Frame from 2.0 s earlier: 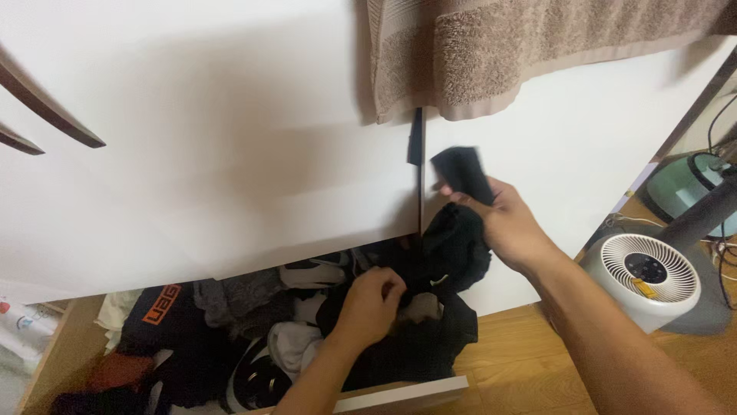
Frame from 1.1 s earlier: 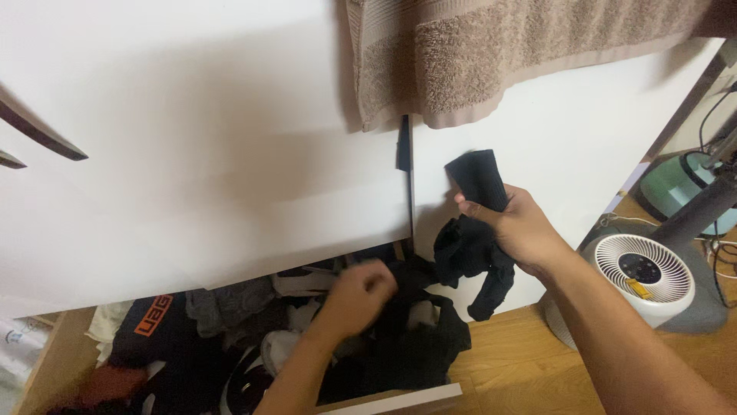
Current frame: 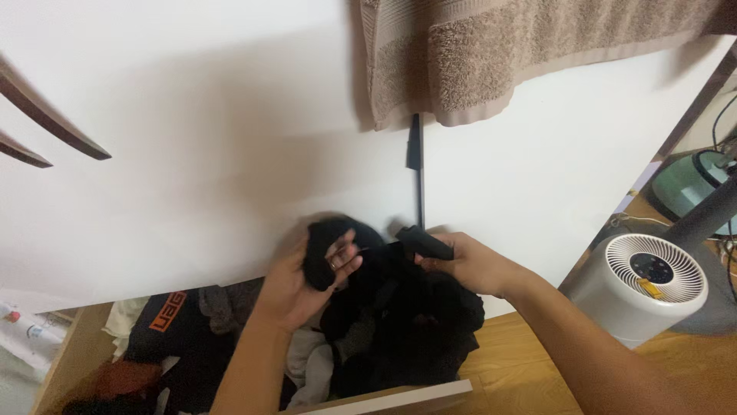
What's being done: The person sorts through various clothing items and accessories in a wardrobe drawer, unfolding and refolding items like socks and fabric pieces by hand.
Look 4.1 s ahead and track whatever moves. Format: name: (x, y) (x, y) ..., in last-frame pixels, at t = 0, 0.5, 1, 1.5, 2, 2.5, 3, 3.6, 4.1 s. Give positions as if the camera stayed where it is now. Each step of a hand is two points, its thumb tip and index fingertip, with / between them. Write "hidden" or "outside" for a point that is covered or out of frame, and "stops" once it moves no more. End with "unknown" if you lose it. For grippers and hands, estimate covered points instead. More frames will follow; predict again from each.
black sock: (432, 277) (410, 278) (409, 261) (362, 275) (364, 282) (375, 267) (367, 278) (367, 268) (360, 265)
black sock: (336, 240) (342, 270) (379, 256) (335, 271) (339, 261) (343, 258) (350, 277) (357, 265) (350, 266)
left hand: (311, 230)/(335, 239) (342, 285)/(339, 243) (396, 302)/(400, 253) (317, 242)/(334, 267) (352, 252)/(359, 269) (344, 271)/(324, 229) (347, 267)/(344, 259) (357, 279)/(356, 279) (354, 276)/(358, 273)
right hand: (421, 266)/(418, 266) (398, 263)/(391, 262) (402, 251)/(396, 257) (402, 280)/(402, 278) (373, 293)/(351, 256) (371, 255)/(358, 241) (370, 283)/(361, 282) (367, 272)/(363, 266) (362, 270)/(367, 266)

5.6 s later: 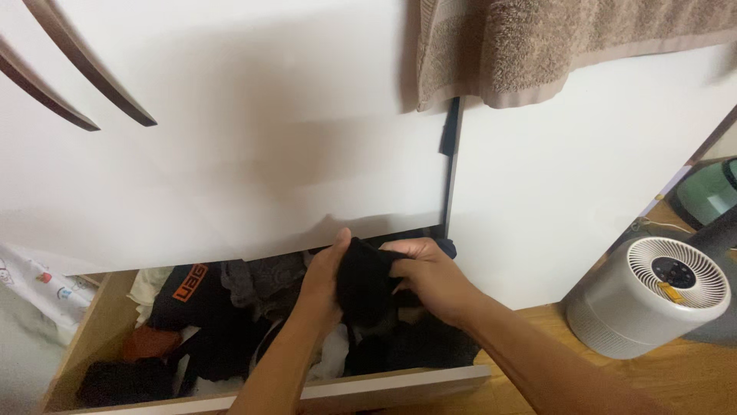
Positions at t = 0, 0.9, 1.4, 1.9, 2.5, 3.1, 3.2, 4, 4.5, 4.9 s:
black sock: (373, 282) (373, 298) hidden hidden hidden hidden hidden hidden hidden hidden
black sock: (362, 282) (364, 299) hidden hidden hidden hidden hidden hidden hidden hidden
black sock: hidden (445, 282) (453, 273) (481, 238) (449, 238) (377, 243) (372, 251) (382, 283) (381, 249) (375, 252)
black sock: hidden hidden (394, 268) (427, 255) (372, 215) (325, 241) (340, 252) (368, 285) (376, 248) (368, 252)
left hand: (343, 233)/(366, 258) (366, 313)/(354, 278) (376, 277)/(380, 260) (437, 283)/(448, 259) (336, 176)/(351, 198) (318, 187)/(312, 198) (332, 199)/(337, 203) (360, 267)/(360, 270) (381, 259)/(375, 257) (365, 251)/(377, 249)
right hand: (385, 268)/(372, 276) (441, 251)/(430, 247) (457, 259)/(458, 265) (468, 208)/(464, 228) (443, 209)/(429, 212) (375, 214)/(365, 217) (367, 225)/(356, 224) (371, 279)/(364, 277) (364, 244)/(372, 256) (380, 250)/(392, 250)

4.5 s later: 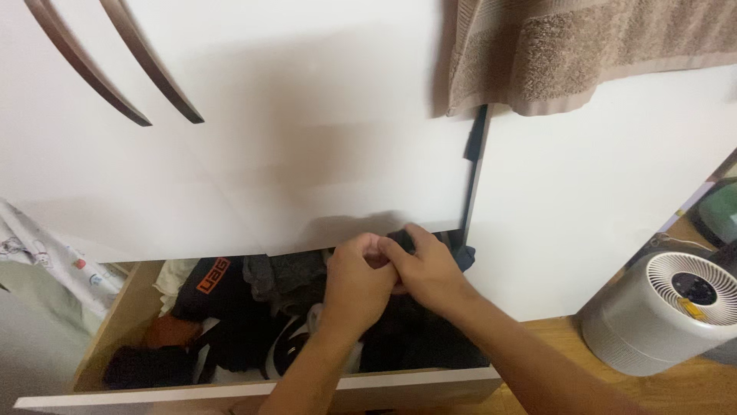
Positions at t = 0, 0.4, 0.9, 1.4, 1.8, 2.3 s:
black sock: (400, 244) (393, 248) (391, 263) (403, 275) (393, 281) (404, 252)
black sock: (394, 244) (386, 248) (380, 266) (392, 276) (382, 283) (393, 256)
left hand: (399, 255)/(393, 253) (384, 247)/(395, 246) (365, 241)/(392, 241) (363, 237)/(387, 254) (362, 238)/(373, 274) (411, 263)/(408, 243)
right hand: (383, 240)/(390, 252) (397, 248)/(408, 248) (405, 277)/(396, 249) (413, 258)/(403, 250) (408, 267)/(391, 263) (413, 257)/(397, 254)

